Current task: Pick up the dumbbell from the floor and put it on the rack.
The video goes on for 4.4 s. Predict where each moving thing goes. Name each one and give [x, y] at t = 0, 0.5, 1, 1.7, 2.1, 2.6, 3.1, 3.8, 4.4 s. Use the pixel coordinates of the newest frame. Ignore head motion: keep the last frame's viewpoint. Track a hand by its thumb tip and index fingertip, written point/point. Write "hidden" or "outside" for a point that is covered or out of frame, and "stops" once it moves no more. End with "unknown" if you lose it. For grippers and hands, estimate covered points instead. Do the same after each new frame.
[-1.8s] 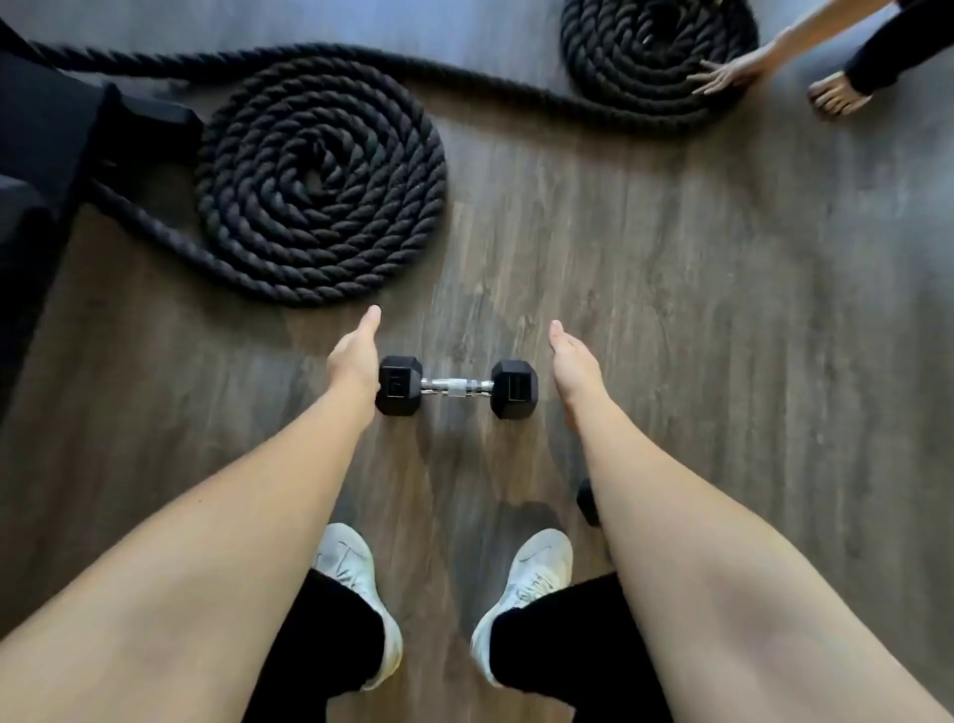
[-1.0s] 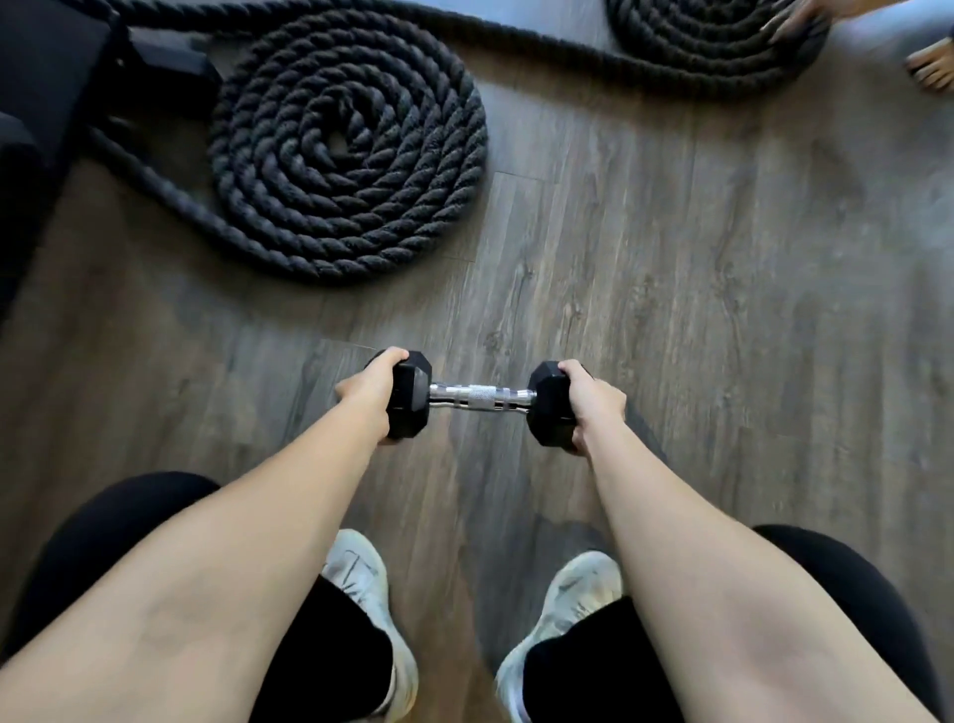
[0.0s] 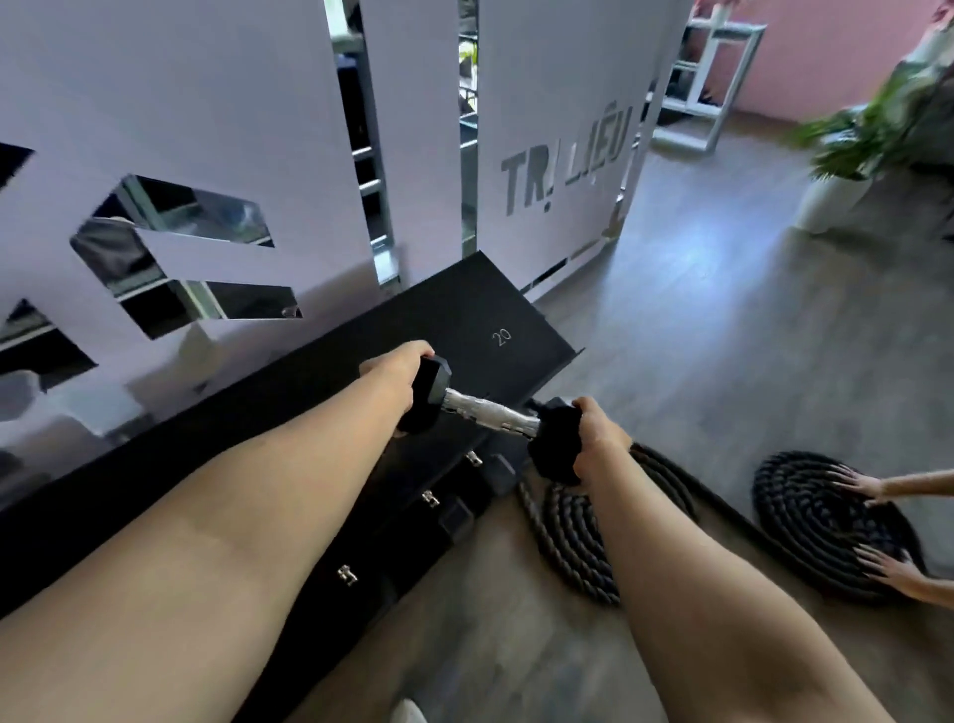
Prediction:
small black hex dumbbell: [490, 414] [360, 406] [311, 436] [319, 455] stops
left hand: [442, 350]/[407, 369] [318, 365]/[283, 384] [289, 385]/[266, 401] [311, 401]/[290, 416] [453, 319]/[455, 350] outside outside outside outside
right hand: [567, 394]/[582, 423] [419, 394]/[426, 421] [370, 442]/[371, 463] [413, 361]/[407, 370] [539, 358]/[525, 378] outside unknown

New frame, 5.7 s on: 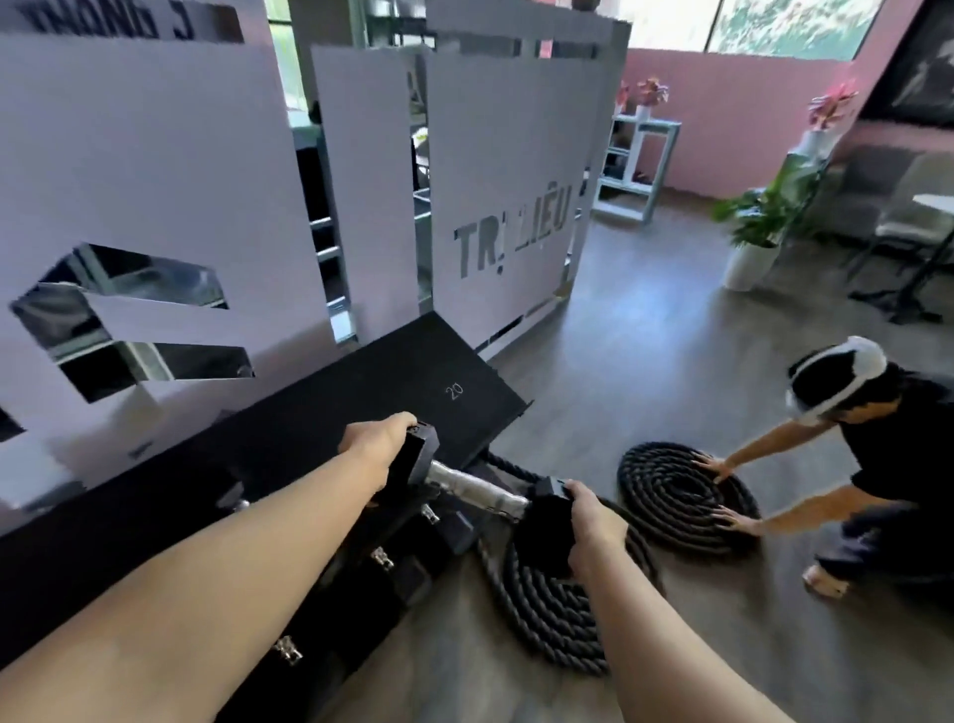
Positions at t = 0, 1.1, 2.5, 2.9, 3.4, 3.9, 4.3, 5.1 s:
small black hex dumbbell: [477, 490] [358, 441] hidden [364, 460] [364, 460] [364, 460] [364, 460] hidden
left hand: [413, 412]/[391, 438] [329, 397]/[307, 407] [84, 543]/outside unknown
right hand: [548, 475]/[560, 505] [402, 443]/[405, 461] [174, 479]/[178, 412] outside unknown

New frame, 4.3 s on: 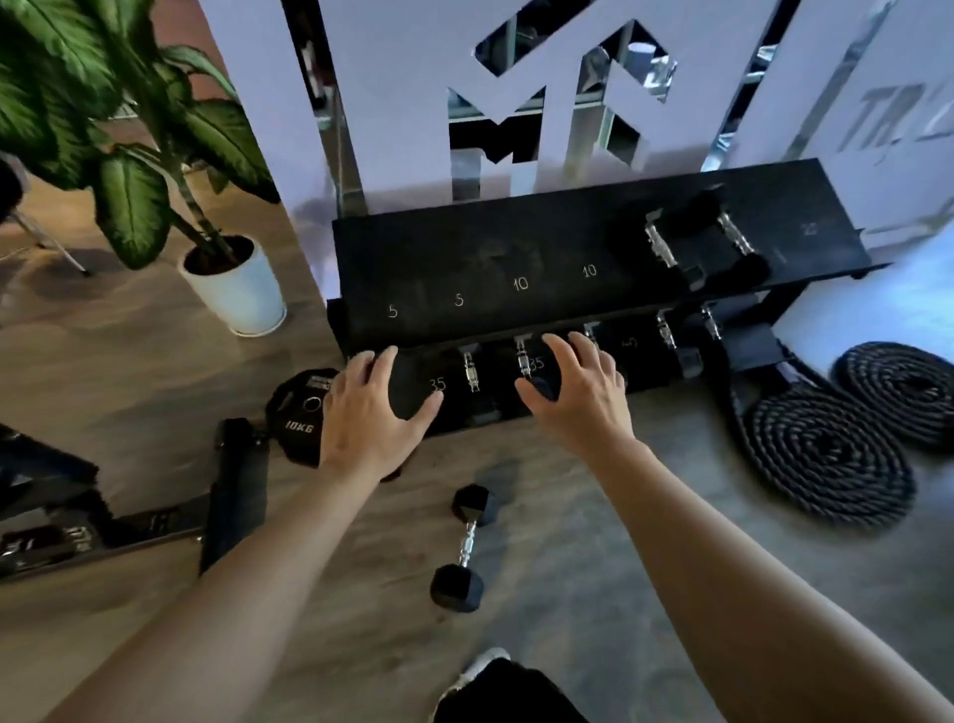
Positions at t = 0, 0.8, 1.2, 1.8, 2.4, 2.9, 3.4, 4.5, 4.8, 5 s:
large black hex dumbbell: [467, 544] [467, 544] [467, 544] [465, 546] [466, 547] [465, 546] [457, 533] [427, 395] stops
left hand: [435, 392]/[387, 350] [510, 387]/[523, 358] [507, 429]/[516, 405] [492, 513]/[495, 498] [492, 505]/[481, 512] [491, 507]/[479, 510] [480, 493]/[471, 493] [427, 354]/[418, 354] stops
right hand: [518, 384]/[548, 340] [558, 440]/[602, 468] [527, 517]/[547, 553] [479, 586]/[479, 607] [475, 590]/[470, 593] [473, 593]/[467, 593] [472, 579]/[468, 580] [459, 421]/[453, 424] [457, 417]/[453, 424] [459, 420]/[461, 423]

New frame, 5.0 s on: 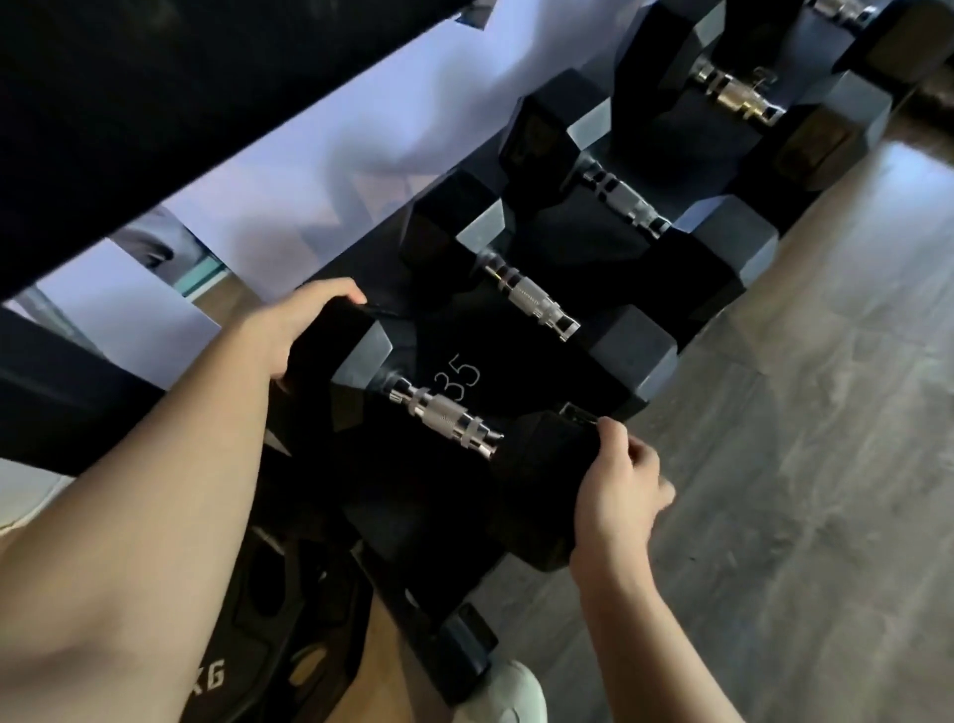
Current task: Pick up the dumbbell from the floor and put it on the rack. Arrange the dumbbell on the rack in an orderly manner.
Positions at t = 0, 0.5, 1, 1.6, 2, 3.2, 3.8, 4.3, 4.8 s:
large black hex dumbbell: [441, 416] [448, 419] [411, 384] [403, 390] [401, 392] [436, 433] hidden hidden hidden
left hand: [373, 295]/[352, 322] [396, 349]/[300, 329] [364, 308]/[293, 288] [362, 317]/[286, 281] [365, 319]/[287, 281] [425, 279]/[349, 289] outside unknown
right hand: [609, 421]/[604, 425] [590, 453]/[584, 411] [539, 434]/[535, 400] [515, 454]/[512, 422] [498, 396]/[498, 409] [589, 366]/[573, 386] outside unknown

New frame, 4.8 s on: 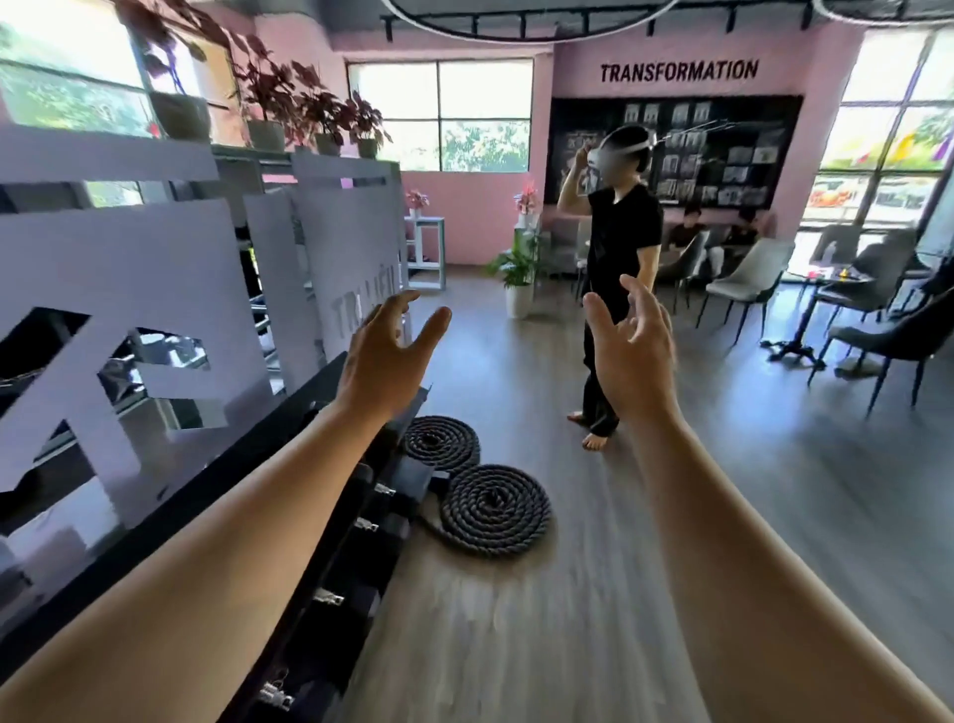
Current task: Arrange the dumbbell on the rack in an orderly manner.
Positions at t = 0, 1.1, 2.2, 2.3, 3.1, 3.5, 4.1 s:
left hand: [443, 309]/[421, 289] [303, 367]/[286, 374] [299, 460]/[271, 448] [299, 459]/[273, 447] [333, 403]/[305, 400] [339, 415]/[322, 403] [345, 406]/[331, 393]
right hand: [593, 291]/[624, 271] [357, 346]/[360, 345] [335, 488]/[336, 471] [339, 488]/[342, 478] [358, 428]/[366, 410] [378, 443]/[380, 424] [372, 433]/[382, 425]

